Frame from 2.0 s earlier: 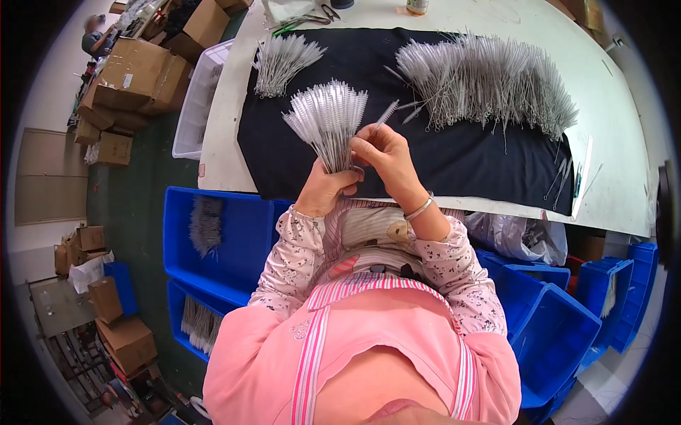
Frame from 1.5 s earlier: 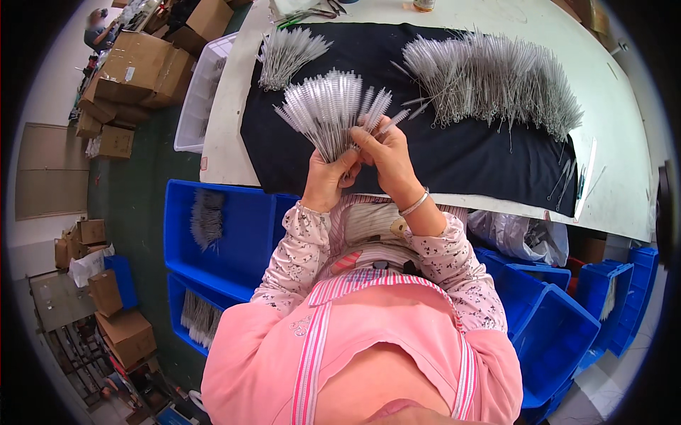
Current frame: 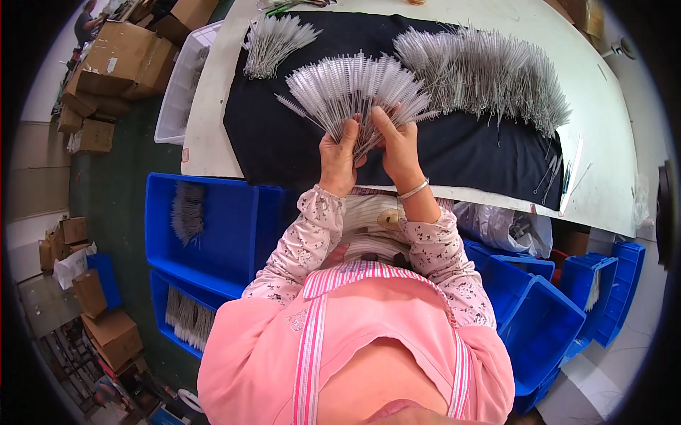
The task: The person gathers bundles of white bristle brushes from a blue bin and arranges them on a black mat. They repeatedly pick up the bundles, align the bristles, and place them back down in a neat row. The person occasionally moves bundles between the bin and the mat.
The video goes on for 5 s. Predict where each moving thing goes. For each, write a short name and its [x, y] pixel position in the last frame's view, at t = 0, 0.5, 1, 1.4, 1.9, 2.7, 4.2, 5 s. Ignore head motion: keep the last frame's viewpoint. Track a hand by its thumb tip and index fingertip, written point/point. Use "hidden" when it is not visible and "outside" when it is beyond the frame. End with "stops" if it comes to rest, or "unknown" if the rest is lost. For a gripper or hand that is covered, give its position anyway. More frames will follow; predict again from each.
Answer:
bundle of white bristle brushes: [356, 101] [358, 101] [358, 113] [349, 130] [323, 139] [437, 123] [369, 103] [380, 104]
single thin wire brush: hidden hidden hidden [389, 79] [370, 87] hidden hidden hidden
left hand: [353, 120]/[360, 120] [358, 124]/[360, 118] [374, 146]/[371, 124] [372, 161]/[364, 129] [357, 168]/[359, 143] [446, 176]/[447, 160] [380, 133]/[372, 134] [367, 128]/[378, 128]
right hand: [375, 111]/[373, 106] [379, 112]/[380, 109] [369, 123]/[375, 119] [355, 139]/[362, 133] [347, 159]/[356, 129] [551, 153]/[551, 161] [382, 112]/[381, 109] [379, 119]/[377, 109]

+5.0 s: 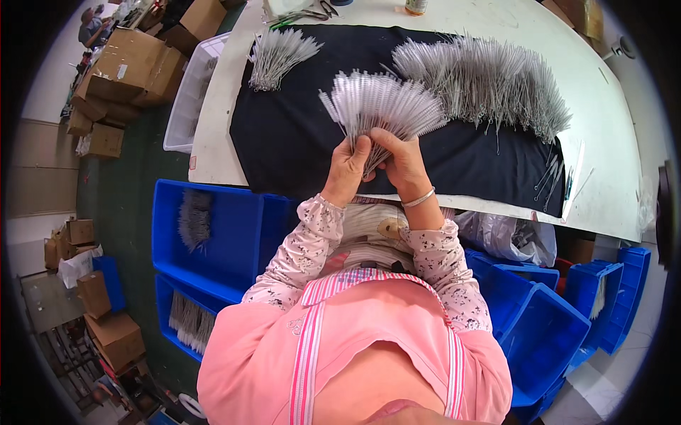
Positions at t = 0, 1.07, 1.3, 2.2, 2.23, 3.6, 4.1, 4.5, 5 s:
bundle of white bristle brushes: [378, 115] [376, 112] [387, 108] [379, 115] [376, 115] [373, 123] [332, 122] [341, 123] [359, 118]
single thin wire brush: hidden hidden hidden hidden hidden [397, 75] [408, 142] [447, 169] [451, 173]
left hand: [365, 138]/[377, 139] [357, 126]/[367, 132] [359, 125]/[370, 131] [383, 155]/[378, 131] [382, 155]/[377, 131] [374, 165]/[369, 140] [343, 159]/[333, 139] [347, 159]/[339, 141] [370, 160]/[361, 138]
right hand: [377, 129]/[375, 119] [378, 123]/[381, 117] [374, 122]/[379, 111] [435, 116]/[430, 110] [443, 113]/[445, 107] [417, 47]/[412, 54] [442, 95]/[445, 104] [474, 142]/[478, 152] [445, 173]/[466, 154]

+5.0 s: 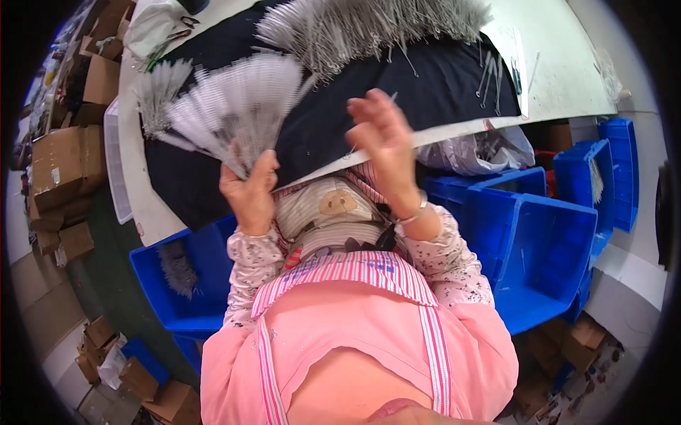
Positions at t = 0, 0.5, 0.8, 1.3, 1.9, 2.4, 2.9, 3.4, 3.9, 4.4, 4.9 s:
bundle of white bristle brushes: [239, 117] [273, 95] [232, 114] [203, 137] [205, 139] [205, 137] [208, 138] [212, 138] [213, 138] [216, 141] [247, 159]
left hand: [270, 152]/[252, 134] [302, 156]/[250, 127] [283, 154]/[283, 136] [261, 153]/[256, 135] [256, 146]/[252, 132] [257, 147]/[250, 137] [259, 145]/[252, 137] [248, 142]/[254, 136] [246, 144]/[255, 134] [254, 146]/[262, 130] [296, 191]/[312, 193]
right hand: [348, 129]/[371, 94] [261, 107]/[258, 98] [235, 145]/[224, 126] [239, 116]/[235, 117] [244, 109]/[243, 106] [237, 126]/[239, 117] [238, 123]/[241, 115] [244, 115]/[246, 110] [243, 115]/[246, 111] [245, 118]/[246, 115] [267, 156]/[245, 156]

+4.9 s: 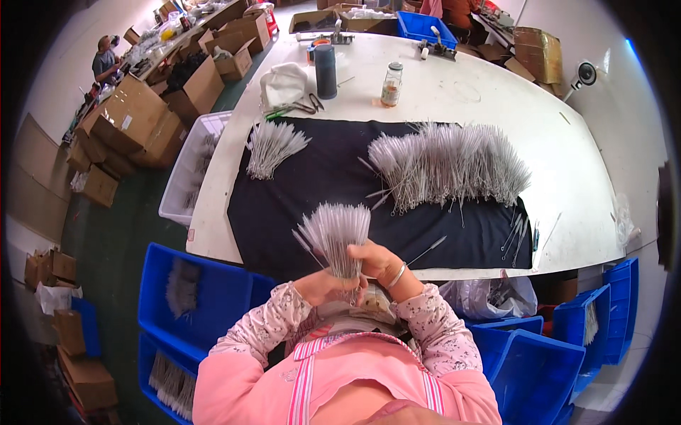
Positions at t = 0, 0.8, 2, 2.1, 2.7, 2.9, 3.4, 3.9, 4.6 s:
bundle of white bristle brushes: [340, 242] [305, 227] [290, 238] [287, 235] [245, 209] [247, 213] [248, 215] stops
left hand: [358, 280]/[365, 287] [326, 220]/[335, 224] [310, 227]/[318, 232] [312, 230]/[320, 235] [257, 227]/[232, 225] [261, 230]/[229, 224] [259, 234]/[226, 221] [307, 214]/[288, 197] [384, 175]/[376, 189]
right hand: [350, 247]/[325, 239] [348, 197]/[354, 186] [307, 241]/[299, 208] [317, 236]/[308, 204] [353, 245]/[349, 239] [353, 248]/[350, 242] [356, 259]/[353, 253] [401, 219]/[403, 213] [415, 189]/[416, 194]

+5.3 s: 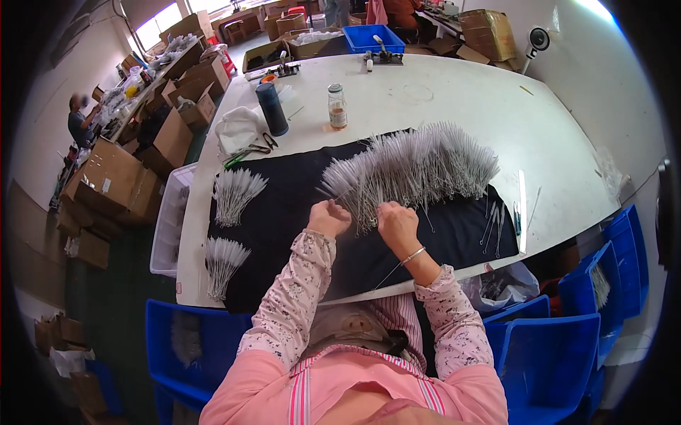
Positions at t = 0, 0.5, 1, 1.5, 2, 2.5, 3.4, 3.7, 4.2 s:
bundle of white bristle brushes: hidden [346, 182] [348, 179] [345, 179] [340, 188] [337, 185] [275, 220] [290, 232] [281, 241]
left hand: [325, 198]/[330, 199] [348, 186]/[351, 188] [362, 187]/[364, 188] [362, 182]/[358, 187] [348, 192]/[349, 190] [349, 190]/[349, 194] [281, 232]/[292, 224] [292, 245]/[304, 238] [297, 254]/[302, 245]
right hand: [380, 211]/[381, 212] [362, 200]/[369, 197] [361, 199]/[367, 196] [360, 195]/[363, 194] [368, 200]/[373, 204] [352, 191]/[360, 168] [359, 193]/[352, 165] [322, 208]/[317, 199] [339, 202]/[330, 217]

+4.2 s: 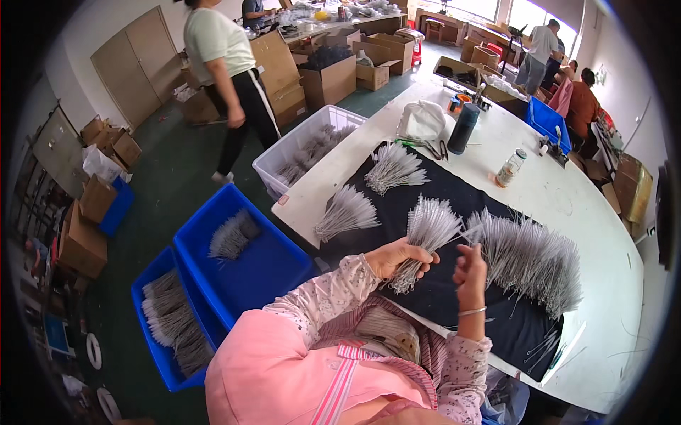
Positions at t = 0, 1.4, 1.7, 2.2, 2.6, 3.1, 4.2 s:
bundle of white bristle brushes: [424, 239] [417, 267] [426, 256] [437, 273] hidden hidden [406, 274]
left hand: [428, 259]/[435, 254] [417, 265]/[417, 281] [438, 283]/[448, 267] [439, 279]/[446, 261] [433, 272]/[442, 256] [430, 274]/[439, 258] [425, 272]/[427, 269]
right hand: [477, 244]/[461, 249] [421, 284]/[431, 272] [412, 275]/[425, 251] [425, 284]/[456, 245] [398, 255]/[411, 238] [397, 269]/[408, 242] [414, 265]/[415, 254]

